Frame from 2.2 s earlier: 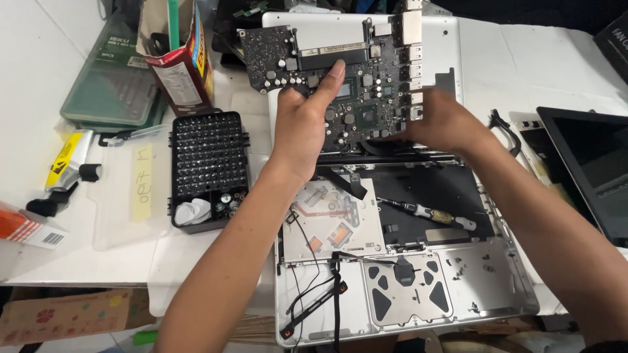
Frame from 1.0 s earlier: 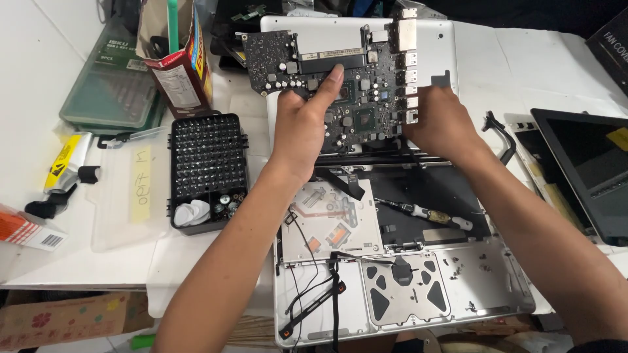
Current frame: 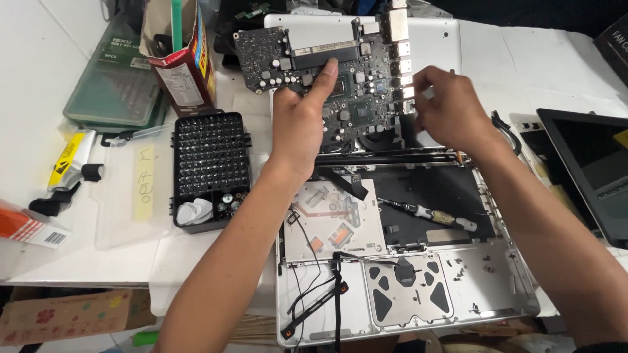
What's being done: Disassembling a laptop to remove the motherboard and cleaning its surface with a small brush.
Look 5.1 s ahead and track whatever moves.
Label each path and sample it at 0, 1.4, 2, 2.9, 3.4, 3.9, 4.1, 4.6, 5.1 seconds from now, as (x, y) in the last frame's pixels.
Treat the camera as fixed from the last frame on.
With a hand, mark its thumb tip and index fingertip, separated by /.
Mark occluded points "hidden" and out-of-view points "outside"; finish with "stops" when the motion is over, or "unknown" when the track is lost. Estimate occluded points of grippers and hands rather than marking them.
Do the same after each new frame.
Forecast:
black laptop motherboard: (332, 81) (286, 63) (413, 109) (622, 335) (615, 327) (569, 205) (530, 158) (449, 82) (372, 107)
small orange brush: (459, 157) (469, 70) hidden hidden hidden hidden hidden (525, 186) (560, 83)
left hand: (333, 67)/(300, 110) (283, 49)/(267, 107) (419, 107)/(357, 164) unknown
right hand: (421, 101)/(416, 100) (386, 79)/(403, 78) (496, 180)/(489, 146) outside outside outside (618, 222)/(597, 208) (533, 138)/(503, 121) (552, 74)/(546, 49)

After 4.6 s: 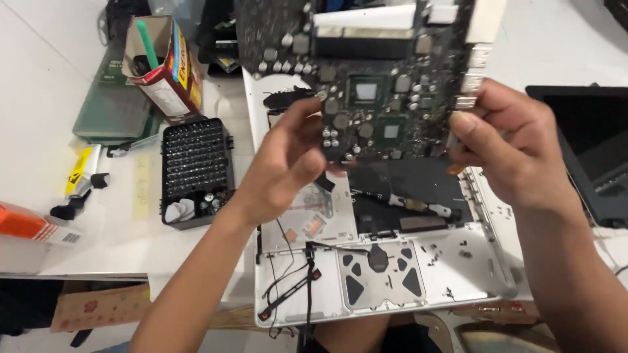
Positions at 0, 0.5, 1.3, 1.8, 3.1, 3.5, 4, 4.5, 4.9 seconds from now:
black laptop motherboard: (368, 74) (332, 100) (331, 103) (323, 106) (331, 111) (326, 108) (317, 105) (326, 109) (328, 109)
small orange brush: (457, 167) (490, 63) (497, 54) (457, 55) (416, 95) (451, 104) (442, 98) (452, 88) (441, 106)
left hand: (323, 149)/(330, 115) (343, 97)/(287, 118) (342, 106)/(312, 141) (333, 108)/(314, 142) (346, 113)/(325, 169) (336, 110)/(303, 163) (328, 101)/(301, 137) (335, 110)/(312, 157) (338, 109)/(303, 160)
right hand: (457, 120)/(436, 104) (482, 54)/(474, 30) (454, 72)/(436, 42) (464, 55)/(444, 15) (407, 99)/(420, 78) (451, 93)/(443, 93) (450, 85)/(446, 79) (449, 85)/(448, 77) (436, 107)/(432, 106)

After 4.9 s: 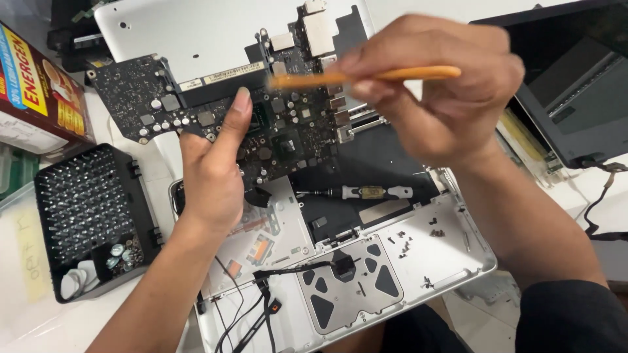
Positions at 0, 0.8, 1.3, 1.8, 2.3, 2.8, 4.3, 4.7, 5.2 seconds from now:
black laptop motherboard: (231, 106) (232, 109) (225, 107) (227, 108) (227, 107) (225, 106) (198, 98) stops
small orange brush: (361, 76) (317, 133) (319, 121) (327, 125) (315, 129) (311, 106) (364, 70) (361, 53) (367, 79)
left hand: (244, 103)/(216, 179) (225, 97)/(265, 116) (219, 90)/(237, 128) (220, 93)/(239, 102) (223, 93)/(242, 105) (227, 92)/(241, 127) (193, 78)/(202, 122) (192, 77)/(205, 114) (190, 79)/(203, 123)
right hand: (355, 79)/(349, 79) (308, 143)/(304, 130) (307, 131)/(298, 117) (319, 129)/(307, 123) (306, 140)/(297, 122) (312, 120)/(305, 112) (358, 52)/(350, 62) (369, 45)/(355, 42) (361, 66)/(352, 78)

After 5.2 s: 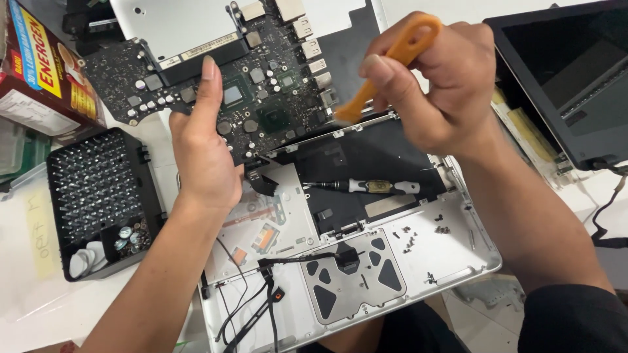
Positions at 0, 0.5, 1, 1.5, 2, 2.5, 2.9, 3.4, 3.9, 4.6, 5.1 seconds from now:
black laptop motherboard: (211, 84) (209, 84) (212, 85) (216, 87) (217, 88) (221, 88) (221, 88) (224, 90) (228, 92) (231, 95) (235, 96)
small orange brush: (386, 71) (413, 38) (397, 48) (394, 62) (379, 65) (387, 57) (380, 52) (380, 67) (381, 47) (376, 49) (375, 64)
left hand: (208, 65)/(217, 111) (206, 63)/(217, 109) (211, 67)/(213, 110) (216, 70)/(217, 117) (223, 72)/(214, 109) (225, 74)/(215, 115) (225, 74)/(216, 108) (228, 76)/(217, 113) (234, 77)/(237, 105) (237, 79)/(237, 121) (239, 79)/(234, 115)
right hand: (381, 57)/(370, 70) (418, 28)/(387, 34) (409, 37)/(382, 40) (396, 53)/(378, 65) (376, 61)/(360, 62) (386, 56)/(365, 56) (383, 54)/(365, 50) (382, 60)/(363, 71) (386, 46)/(368, 45) (379, 51)/(363, 50) (372, 56)/(354, 67)

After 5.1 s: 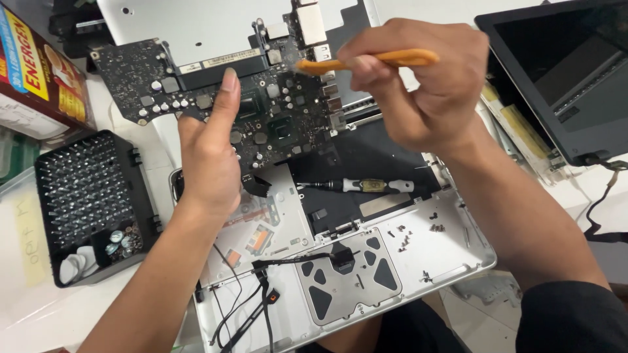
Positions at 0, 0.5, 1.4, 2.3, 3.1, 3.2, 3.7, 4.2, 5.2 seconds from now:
small orange brush: (365, 62) (360, 53) (381, 56) (379, 51) (378, 57) (381, 51) (372, 56) (375, 51) (374, 49)
left hand: (229, 79)/(226, 115) (231, 79)/(231, 135) (231, 78)/(229, 129) (229, 77)/(228, 125) (229, 78)/(226, 128) (231, 78)/(224, 125) (230, 78)/(223, 130) (231, 79)/(227, 126) (232, 80)/(220, 132)
right hand: (362, 53)/(344, 64) (359, 57)/(343, 49) (386, 45)/(360, 52) (386, 45)/(359, 45) (384, 48)/(360, 52) (387, 49)/(362, 45) (376, 46)/(354, 56) (382, 49)/(358, 43) (381, 47)/(357, 41)

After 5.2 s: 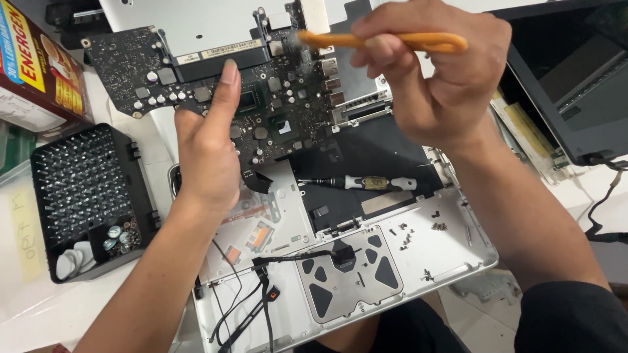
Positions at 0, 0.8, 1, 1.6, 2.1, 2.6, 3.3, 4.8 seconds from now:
black laptop motherboard: (227, 87) (225, 88) (223, 87) (222, 86) (226, 88) (227, 87) (227, 87) (249, 97)
small orange brush: (378, 41) (376, 48) (368, 41) (367, 41) (372, 40) (376, 47) (361, 42) (405, 51)
left hand: (230, 72)/(217, 126) (229, 71)/(216, 128) (227, 71)/(222, 122) (227, 71)/(220, 122) (231, 72)/(215, 130) (231, 72)/(222, 125) (231, 72)/(222, 127) (259, 85)/(228, 162)
right hand: (385, 38)/(360, 32) (380, 37)/(357, 54) (376, 37)/(354, 36) (377, 36)/(353, 37) (377, 36)/(351, 38) (379, 37)/(356, 45) (365, 38)/(345, 44) (412, 37)/(388, 57)

